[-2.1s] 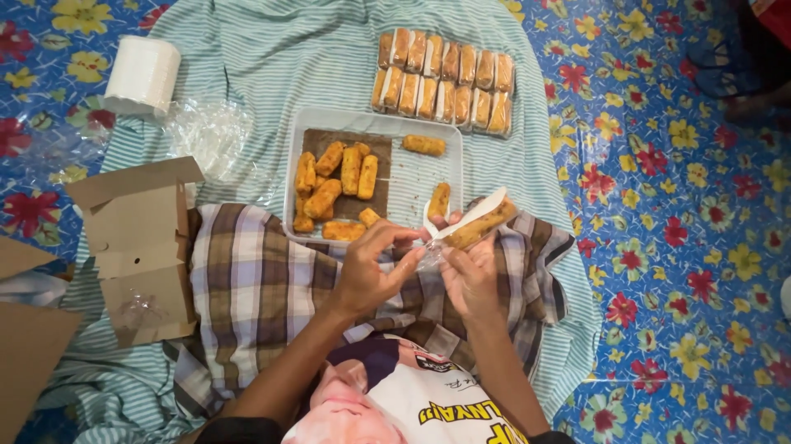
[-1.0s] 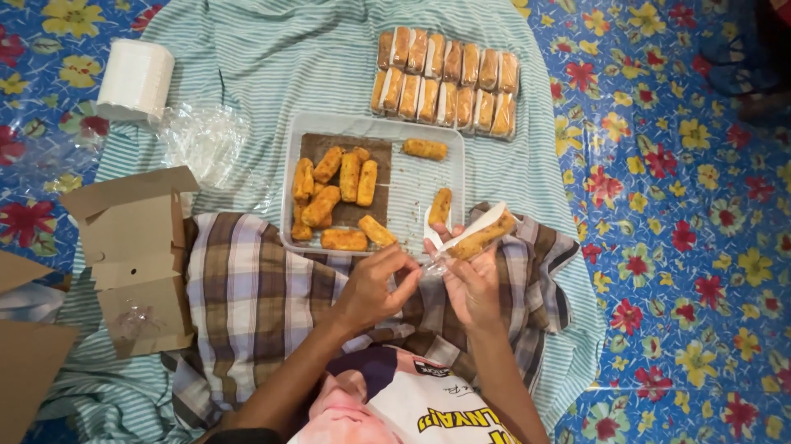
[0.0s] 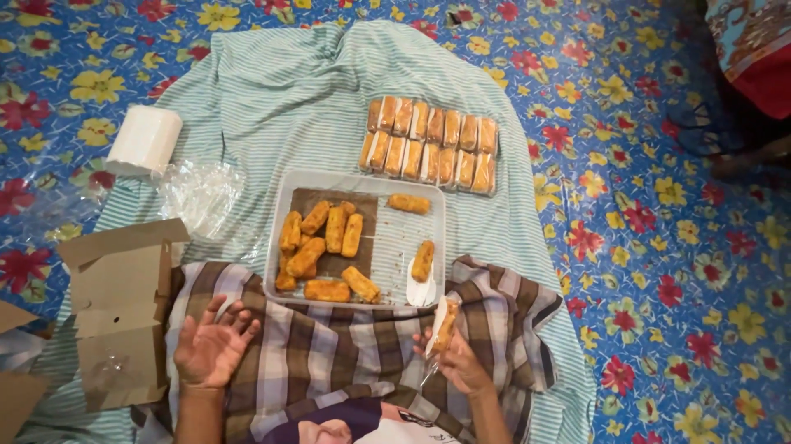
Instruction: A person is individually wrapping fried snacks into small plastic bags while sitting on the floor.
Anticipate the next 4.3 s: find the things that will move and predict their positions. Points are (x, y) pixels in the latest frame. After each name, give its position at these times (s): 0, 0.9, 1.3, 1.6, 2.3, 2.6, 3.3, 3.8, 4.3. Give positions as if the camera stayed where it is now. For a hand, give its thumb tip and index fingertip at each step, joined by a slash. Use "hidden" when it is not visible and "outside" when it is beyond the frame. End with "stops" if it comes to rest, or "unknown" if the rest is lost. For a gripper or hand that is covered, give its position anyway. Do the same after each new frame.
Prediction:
fried snack in clear bag with white paper liner: (442, 328) (440, 324) (438, 325) (437, 324) (438, 321) (443, 279) (443, 265) (445, 269) (430, 281)
left hand: (189, 317)/(222, 299) (194, 310)/(225, 293) (196, 311)/(225, 295) (198, 313)/(226, 296) (209, 314)/(231, 298) (324, 295)/(324, 280) (394, 305)/(389, 306) (406, 302)/(404, 297) (405, 326)/(402, 307)
right hand: (435, 354)/(438, 314) (434, 349)/(432, 313) (431, 349)/(431, 310) (429, 349)/(430, 310) (427, 347)/(433, 310) (420, 317)/(432, 272) (414, 296)/(443, 249) (414, 299)/(445, 256) (427, 299)/(428, 273)

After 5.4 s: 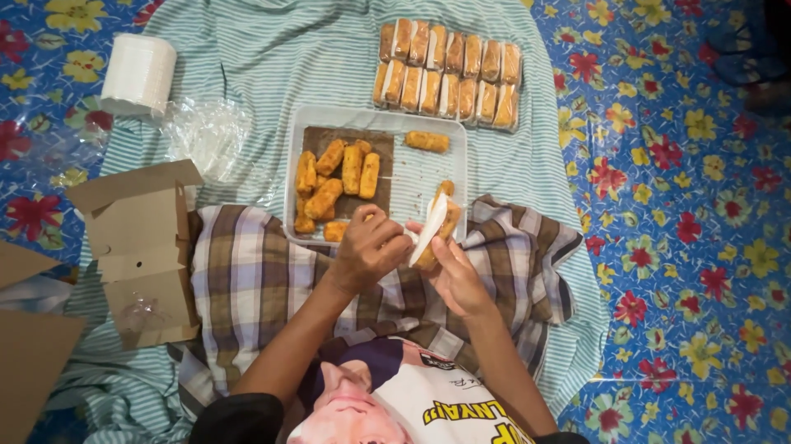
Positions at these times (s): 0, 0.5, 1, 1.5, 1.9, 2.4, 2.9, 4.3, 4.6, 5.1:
fried snack in clear bag with white paper liner: (435, 232) (420, 239) (410, 249) (410, 263) (415, 268) (416, 272) (416, 267) (414, 279) stops
left hand: (414, 237)/(405, 245) (406, 229)/(399, 233) (405, 238)/(390, 224) (396, 234)/(395, 212) (403, 244)/(401, 228) (402, 249)/(407, 237) (398, 254)/(399, 239) (395, 257)/(389, 251) (405, 245)/(388, 248) (397, 232)/(382, 240)
right hand: (438, 238)/(416, 223) (419, 254)/(416, 226) (408, 264)/(400, 239) (407, 275)/(398, 247) (401, 305)/(403, 257) (404, 308)/(401, 261) (409, 305)/(403, 259) (408, 311)/(402, 260) (405, 314)/(402, 257) (412, 309)/(409, 259)

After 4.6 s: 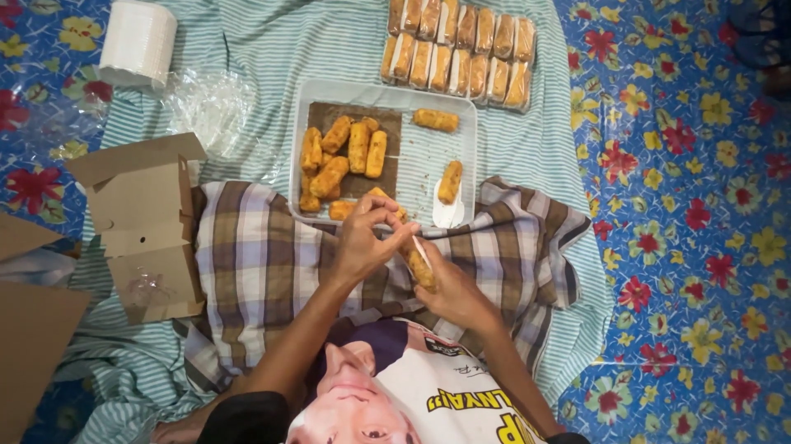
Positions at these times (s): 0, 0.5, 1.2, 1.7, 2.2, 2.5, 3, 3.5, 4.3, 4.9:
fried snack in clear bag with white paper liner: (419, 263) (420, 258) (424, 251) (422, 256) (425, 260) (431, 244) (436, 228) (429, 234) (380, 199) (369, 48)
left hand: (416, 226)/(398, 230) (407, 214)/(391, 221) (416, 224)/(406, 195) (392, 213)/(390, 210) (405, 234)/(407, 230) (393, 215)/(393, 209) (427, 262)/(413, 231) (427, 259)/(415, 219) (383, 224)/(375, 199) (372, 60)/(367, 49)
right hand: (414, 296)/(411, 239) (421, 292)/(418, 241) (420, 279)/(420, 227) (416, 295)/(414, 245) (413, 298)/(411, 251) (413, 270)/(422, 226) (436, 237)/(436, 213) (428, 242)/(435, 219) (480, 228)/(487, 210) (477, 225)/(487, 210)

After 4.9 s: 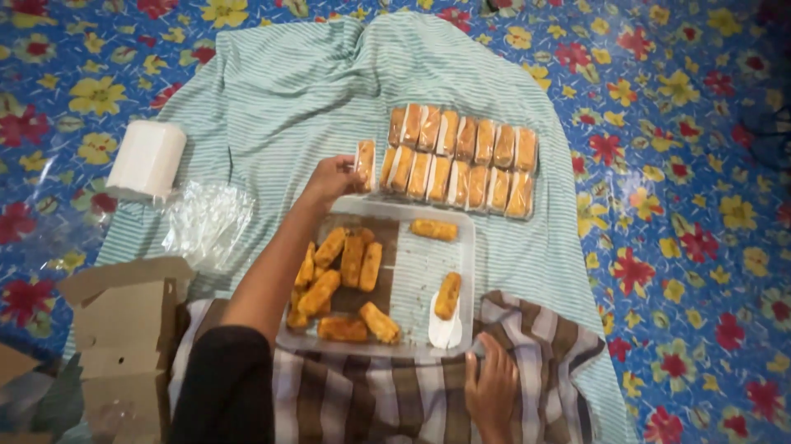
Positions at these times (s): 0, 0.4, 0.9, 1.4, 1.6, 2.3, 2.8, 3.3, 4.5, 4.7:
fried snack in clear bag with white paper liner: (365, 164) (377, 131) stops
left hand: (366, 177)/(362, 164) (374, 139)/(368, 127) (377, 131)/(368, 134) (378, 145)/(372, 137) (364, 192)/(346, 212) (340, 336)/(335, 345) (194, 382)/(186, 372) (177, 441)/(180, 442) (180, 433)/outside (179, 435)/(201, 441)
right hand: (470, 355)/(481, 337) (473, 353)/(480, 338) (472, 349)/(478, 341) (471, 349)/(476, 339) (471, 350)/(477, 338) (467, 361)/(475, 346) (466, 366)/(473, 351) stops

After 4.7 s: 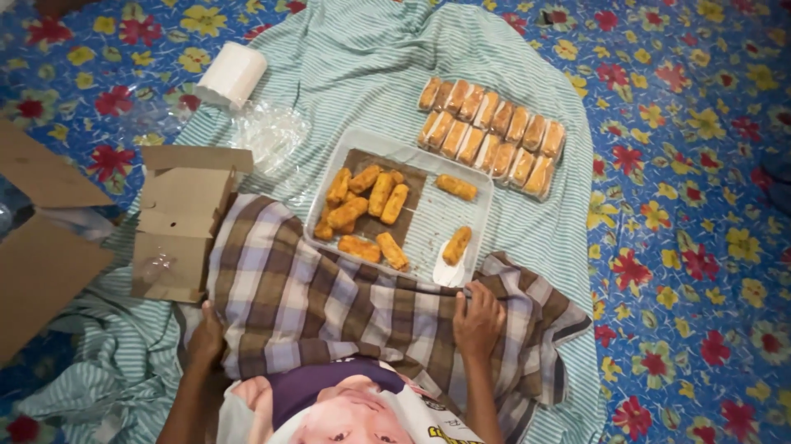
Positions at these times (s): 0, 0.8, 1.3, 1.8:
left hand: (207, 301)/(218, 321) (385, 255)/(383, 221) (387, 233)/(371, 198) (396, 255)/(426, 246)
right hand: (461, 294)/(468, 285) (459, 278)/(440, 281) (441, 253)/(415, 215) (404, 285)/(423, 257)

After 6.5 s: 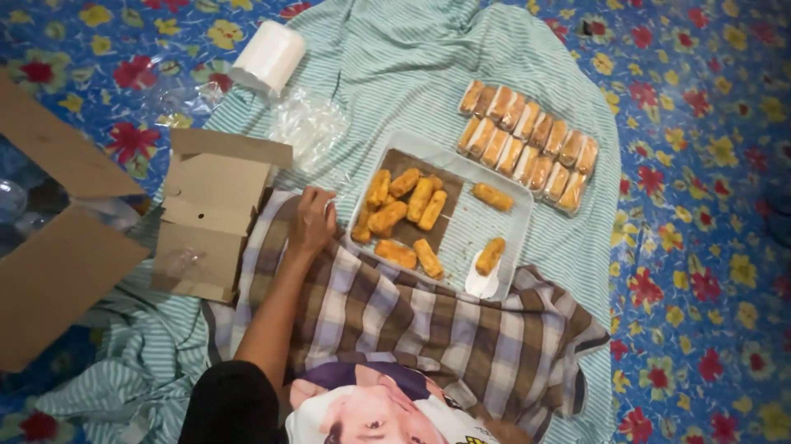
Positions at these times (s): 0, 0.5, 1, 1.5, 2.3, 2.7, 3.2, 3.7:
small empty clear plastic bag: hidden hidden (311, 149) (320, 150) (465, 268) (449, 284) stops
left hand: (329, 205)/(334, 197) (321, 185)/(310, 171) (319, 177)/(317, 177) (328, 179)/(330, 172) (448, 308)/(455, 289) (422, 262)/(429, 251) (418, 270)/(428, 261) (425, 264)/(434, 252)
right hand: (485, 429)/(480, 407) (474, 348)/(502, 328) (476, 343)/(502, 324) (474, 346)/(500, 328) (507, 297)/(490, 267) (504, 309)/(482, 281) (501, 302)/(475, 275) (495, 292)/(489, 287)

